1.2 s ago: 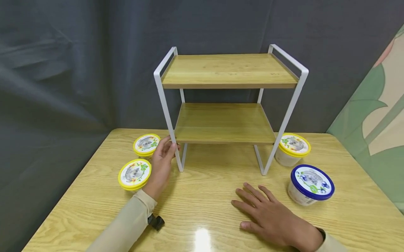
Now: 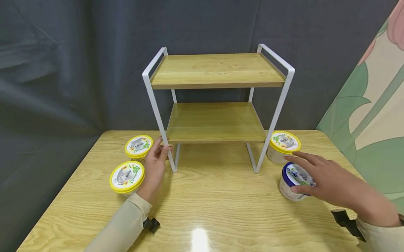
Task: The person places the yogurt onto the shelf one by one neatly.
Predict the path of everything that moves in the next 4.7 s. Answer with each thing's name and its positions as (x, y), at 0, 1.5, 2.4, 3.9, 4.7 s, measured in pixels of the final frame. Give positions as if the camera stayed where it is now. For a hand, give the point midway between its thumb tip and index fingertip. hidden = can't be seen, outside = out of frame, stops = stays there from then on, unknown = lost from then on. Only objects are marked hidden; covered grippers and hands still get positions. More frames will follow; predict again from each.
yogurt tub with blue lid: (297, 182) (258, 184) (255, 183) (250, 186) (249, 188)
right hand: (291, 175) (266, 182) (262, 181) (260, 182) (255, 184)

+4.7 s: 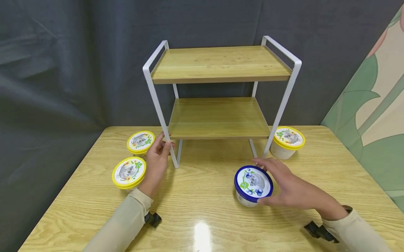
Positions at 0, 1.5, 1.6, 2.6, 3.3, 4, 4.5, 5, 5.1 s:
right hand: (258, 181) (257, 173) (259, 175) (253, 179) (256, 176) (258, 180) (256, 175) stops

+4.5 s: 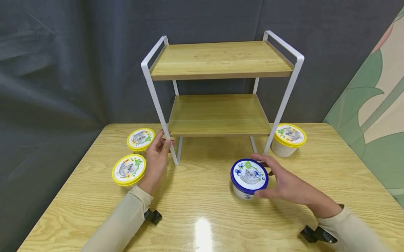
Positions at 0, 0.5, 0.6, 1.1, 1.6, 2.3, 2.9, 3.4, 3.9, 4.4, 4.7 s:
yogurt tub with blue lid: (249, 178) (247, 179) (247, 179) (247, 179) (246, 168) (248, 126) (246, 120) (246, 116) stops
right hand: (257, 173) (256, 174) (257, 174) (257, 177) (257, 164) (260, 122) (258, 114) (259, 109) (261, 109) (266, 140) (275, 145)

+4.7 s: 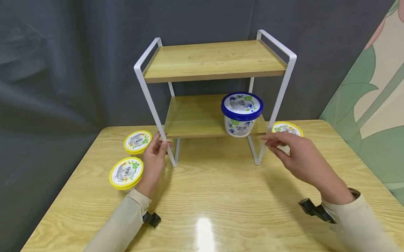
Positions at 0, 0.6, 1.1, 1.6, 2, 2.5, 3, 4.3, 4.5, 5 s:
yogurt tub with yellow lid: (286, 136) (286, 136) (283, 138) (283, 140) (283, 146) (284, 154) (282, 161) (257, 172) (255, 171) (252, 174)
right hand: (271, 144) (296, 131) (291, 128) (291, 131) (291, 138) (291, 147) (287, 155) (266, 159) (264, 163) (256, 171)

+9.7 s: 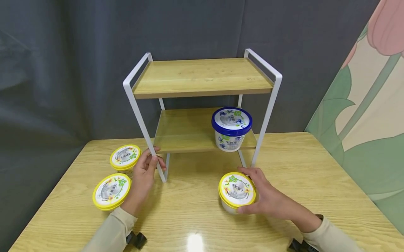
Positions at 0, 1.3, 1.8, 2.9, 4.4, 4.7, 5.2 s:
yogurt tub with yellow lid: (237, 193) (235, 192) (235, 190) (236, 189) (246, 171) (251, 146) (263, 92)
right hand: (242, 189) (238, 190) (239, 187) (246, 187) (253, 167) (260, 143) (276, 87)

